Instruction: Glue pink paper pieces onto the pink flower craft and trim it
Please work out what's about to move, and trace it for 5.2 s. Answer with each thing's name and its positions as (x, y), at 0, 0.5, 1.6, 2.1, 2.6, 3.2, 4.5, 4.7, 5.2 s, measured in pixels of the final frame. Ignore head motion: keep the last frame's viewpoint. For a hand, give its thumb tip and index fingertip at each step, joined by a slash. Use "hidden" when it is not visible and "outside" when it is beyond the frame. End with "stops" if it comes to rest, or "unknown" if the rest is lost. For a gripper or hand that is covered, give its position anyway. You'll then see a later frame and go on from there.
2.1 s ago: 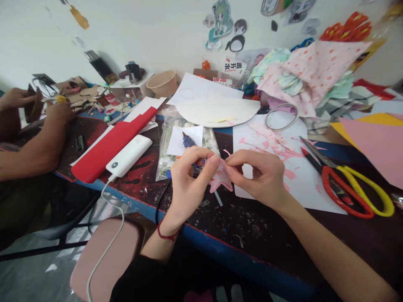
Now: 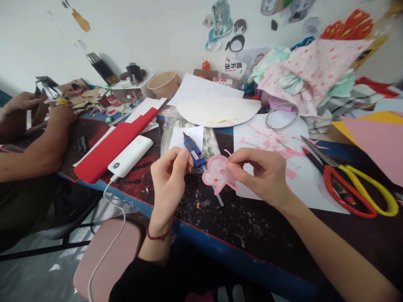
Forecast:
pink dotted flower craft: (219, 174) (218, 175) (222, 161) (267, 122) (289, 107) (302, 110) (291, 136) (292, 137) (298, 134)
left hand: (189, 149)/(194, 169) (225, 161)/(222, 166) (215, 151)/(216, 153) (261, 107)/(258, 106) (280, 105)/(279, 98) (265, 103)/(265, 109) (288, 119)/(283, 129) (286, 119)/(279, 128) (260, 109)/(251, 135)
right hand: (228, 167)/(231, 173) (224, 169)/(225, 175) (242, 140)/(236, 147) (293, 101)/(292, 107) (336, 82)/(291, 93) (315, 96)/(309, 103) (286, 126)/(284, 133) (288, 125)/(286, 133) (297, 121)/(297, 129)

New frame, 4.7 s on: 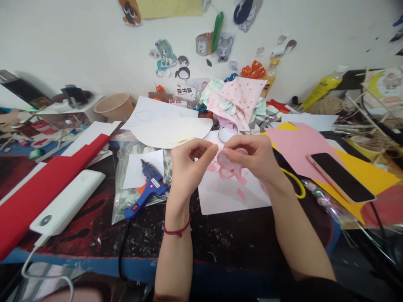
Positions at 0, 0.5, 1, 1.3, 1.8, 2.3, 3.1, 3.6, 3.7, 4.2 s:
pink dotted flower craft: (227, 160) (230, 157) (232, 162) (231, 162) (232, 158) (224, 155) (226, 161) (225, 149) (228, 148) (228, 150)
left hand: (220, 147)/(218, 153) (203, 137)/(201, 160) (224, 150)/(223, 157) (223, 150)/(221, 159) (206, 139)/(204, 147) (222, 145)/(220, 149) (211, 139)/(214, 147) (216, 141)/(213, 145) (218, 143)/(214, 148) (219, 144)/(218, 148)
right hand: (223, 151)/(224, 157) (227, 147)/(229, 153) (226, 152)/(229, 158) (226, 153)/(228, 159) (229, 147)/(230, 151) (225, 148)/(225, 146) (222, 155)/(227, 158) (226, 146)/(225, 145) (228, 144)/(227, 143) (224, 149)/(226, 146)

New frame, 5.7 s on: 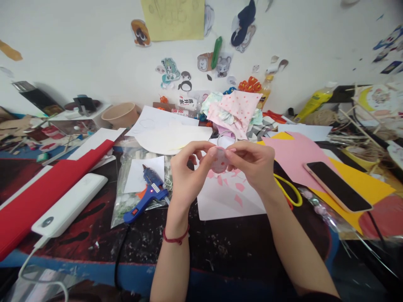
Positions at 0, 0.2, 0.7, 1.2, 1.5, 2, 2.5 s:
pink dotted flower craft: (219, 159) (218, 160) (222, 159) (219, 147) (220, 148) (212, 157) (177, 172)
left hand: (215, 150)/(215, 150) (213, 149)/(214, 148) (215, 151)/(221, 149) (216, 158)/(228, 155) (216, 159)/(228, 155) (159, 195)/(157, 184) (148, 204)/(141, 191)
right hand: (225, 154)/(226, 155) (224, 154)/(225, 155) (225, 151)/(226, 153) (229, 150)/(228, 151) (229, 151)/(229, 152) (224, 154)/(223, 155) (182, 163)/(188, 166)

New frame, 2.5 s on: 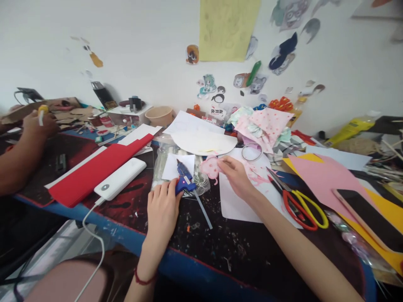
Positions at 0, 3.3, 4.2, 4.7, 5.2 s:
pink dotted flower craft: (211, 168) (201, 177) (201, 176) stops
blue hot glue gun: (184, 180) (164, 196) (162, 193) stops
left hand: (181, 190)/(176, 179) (153, 209)/(160, 198) (150, 207)/(155, 196) stops
right hand: (217, 161)/(220, 165) (207, 176)/(207, 178) (209, 176)/(208, 178) stops

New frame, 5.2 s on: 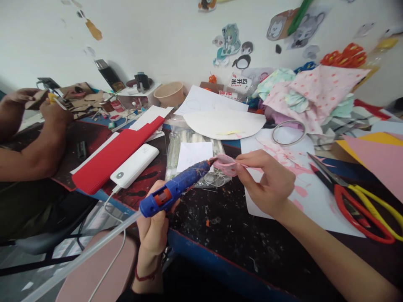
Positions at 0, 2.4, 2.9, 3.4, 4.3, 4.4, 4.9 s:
pink dotted flower craft: (226, 165) (226, 169) (227, 170) (231, 161) (234, 163) (230, 169) (228, 179)
blue hot glue gun: (176, 187) hidden hidden hidden (200, 175) stops
right hand: (236, 167)/(237, 170) (235, 169)/(236, 173) (236, 168)/(236, 173) (246, 158)/(246, 163) (246, 152)/(249, 160) (241, 158)/(243, 165) (233, 169)/(236, 176)

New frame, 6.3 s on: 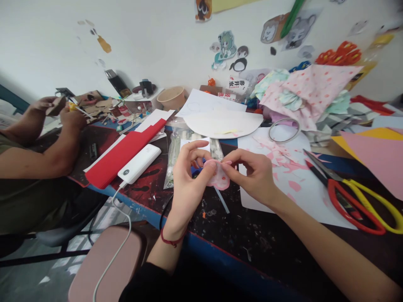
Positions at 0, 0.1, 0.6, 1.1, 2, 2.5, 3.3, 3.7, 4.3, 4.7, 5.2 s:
pink dotted flower craft: (218, 174) (218, 174) (217, 174) (217, 174) (251, 143) hidden hidden hidden hidden hidden hidden
left hand: (216, 160)/(209, 145) (216, 160)/(209, 145) (212, 163)/(205, 147) (210, 163)/(203, 147) (253, 134)/(249, 127) unknown
right hand: (221, 165)/(224, 171) (221, 165)/(225, 171) (222, 166)/(224, 171) (223, 165)/(225, 170) (260, 133)/(263, 138) unknown

